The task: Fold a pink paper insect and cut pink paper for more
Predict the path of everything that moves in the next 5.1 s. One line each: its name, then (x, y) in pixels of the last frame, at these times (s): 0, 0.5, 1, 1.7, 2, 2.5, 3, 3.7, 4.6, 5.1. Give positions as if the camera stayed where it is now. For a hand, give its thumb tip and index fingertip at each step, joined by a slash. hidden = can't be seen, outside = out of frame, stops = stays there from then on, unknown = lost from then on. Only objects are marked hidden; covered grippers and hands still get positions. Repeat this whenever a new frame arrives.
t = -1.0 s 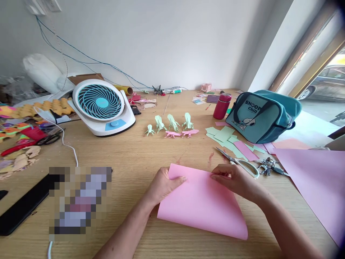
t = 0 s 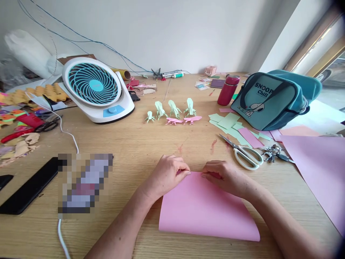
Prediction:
folded pink paper sheet: (205, 205) (202, 196) (197, 192) (201, 191) stops
left hand: (188, 171)/(191, 176) (189, 169)/(190, 173) (186, 166)/(185, 170) (183, 166)/(185, 167) (185, 164)/(190, 168) (209, 194)/(200, 179) (217, 200)/(202, 176) (221, 207)/(202, 176) (231, 216)/(202, 176) (194, 186)/(200, 178)
right hand: (205, 175)/(212, 183) (206, 165)/(203, 167) (204, 183)/(194, 175) (223, 166)/(214, 164) (219, 171)/(208, 169) (219, 171)/(208, 170) (219, 173)/(208, 169) (216, 189)/(206, 168) (193, 164)/(184, 150) (193, 166)/(185, 152)

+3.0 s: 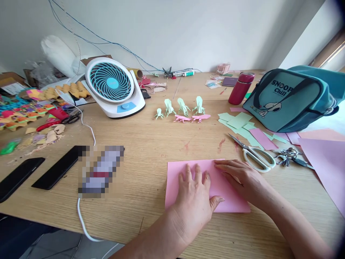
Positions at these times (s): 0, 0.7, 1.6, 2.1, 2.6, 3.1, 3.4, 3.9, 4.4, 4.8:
folded pink paper sheet: (206, 186) (202, 185) (204, 187) (204, 186) (204, 187) (202, 187) (203, 188) (201, 185) (210, 184) (208, 171)
left hand: (221, 197)/(207, 173) (225, 205)/(207, 173) (234, 214)/(207, 173) (199, 181)/(205, 175) (191, 190)/(198, 170) (191, 191)/(194, 171) (193, 193)/(197, 170) (194, 188)/(197, 170) (177, 159)/(177, 151) (188, 161)/(185, 162)
right hand: (225, 171)/(213, 167) (221, 187)/(212, 166) (199, 160)/(190, 147) (199, 163)/(191, 148) (198, 177)/(190, 155) (210, 208)/(195, 178) (212, 212)/(197, 179) (217, 207)/(198, 196) (233, 155)/(227, 152) (230, 166)/(225, 161)

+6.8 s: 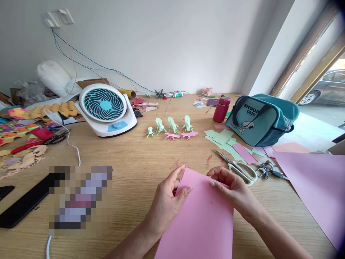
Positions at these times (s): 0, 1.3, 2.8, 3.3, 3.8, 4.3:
folded pink paper sheet: (201, 219) (210, 183) (217, 181) (217, 181) (215, 182) (207, 190)
left hand: (191, 186)/(184, 166) (201, 152)/(198, 162) (200, 152)/(186, 171) (199, 152)/(185, 170) (199, 152)/(184, 171) (195, 152)/(176, 172)
right hand: (210, 180)/(209, 180) (221, 163)/(217, 162) (228, 166)/(223, 156) (228, 165)/(223, 155) (227, 165)/(224, 160) (228, 169)/(221, 165)

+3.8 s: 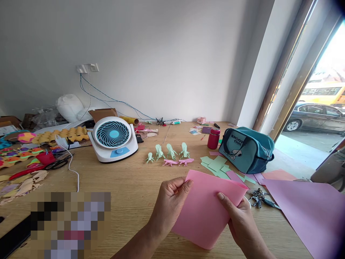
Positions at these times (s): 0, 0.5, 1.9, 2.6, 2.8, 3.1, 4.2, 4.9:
folded pink paper sheet: (208, 208) (201, 215) (193, 244) (185, 235) (182, 234) (188, 240) stops
left hand: (193, 180)/(182, 197) (190, 180)/(175, 198) (199, 209)/(186, 227) (181, 199)/(174, 212) (180, 200)/(172, 210) (183, 208)/(176, 215) (190, 221)/(192, 221) (198, 242)/(201, 215)
right hand: (218, 192)/(217, 187) (217, 196)/(213, 192) (210, 205)/(215, 214) (206, 195)/(211, 203) (202, 200)/(211, 209) (208, 207)/(213, 212) (205, 207)/(203, 213) (204, 209)/(203, 212)

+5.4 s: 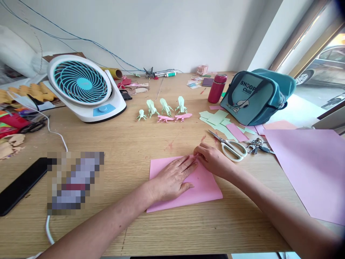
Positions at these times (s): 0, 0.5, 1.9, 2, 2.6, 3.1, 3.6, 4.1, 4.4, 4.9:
left hand: (192, 186)/(197, 164) (193, 186)/(198, 168) (198, 219)/(210, 187) (198, 219)/(210, 187) (199, 223)/(210, 188) (207, 246)/(222, 198) outside/(239, 222) outside/(223, 214) outside/(191, 204) (174, 258)/(157, 216)
right hand: (199, 155)/(195, 158) (191, 151)/(186, 154) (188, 159)/(183, 161) (186, 159)/(181, 161) (173, 160)/(170, 164) (173, 160)/(169, 163) (173, 160)/(170, 164) stops

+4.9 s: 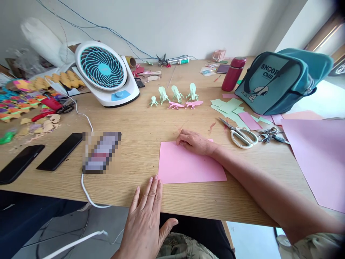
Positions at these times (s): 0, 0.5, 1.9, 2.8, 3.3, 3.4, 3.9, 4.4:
folded pink paper sheet: (190, 163) (189, 162) (186, 165) (180, 171) (187, 145) (189, 139) (186, 127) (187, 127)
left hand: (177, 217)/(165, 182) (222, 228)/(212, 179) (170, 131)/(170, 126) (170, 127)/(172, 131) (163, 119)/(167, 129) (167, 122)/(169, 128) (160, 118)/(163, 118) (164, 121)/(166, 120)
right hand: (183, 143)/(178, 146) (182, 142)/(178, 145) (201, 155)/(204, 144) (203, 163)/(201, 154) (204, 137)/(210, 143) (206, 133)/(211, 139) (200, 137)/(199, 140) (214, 125)/(206, 133)

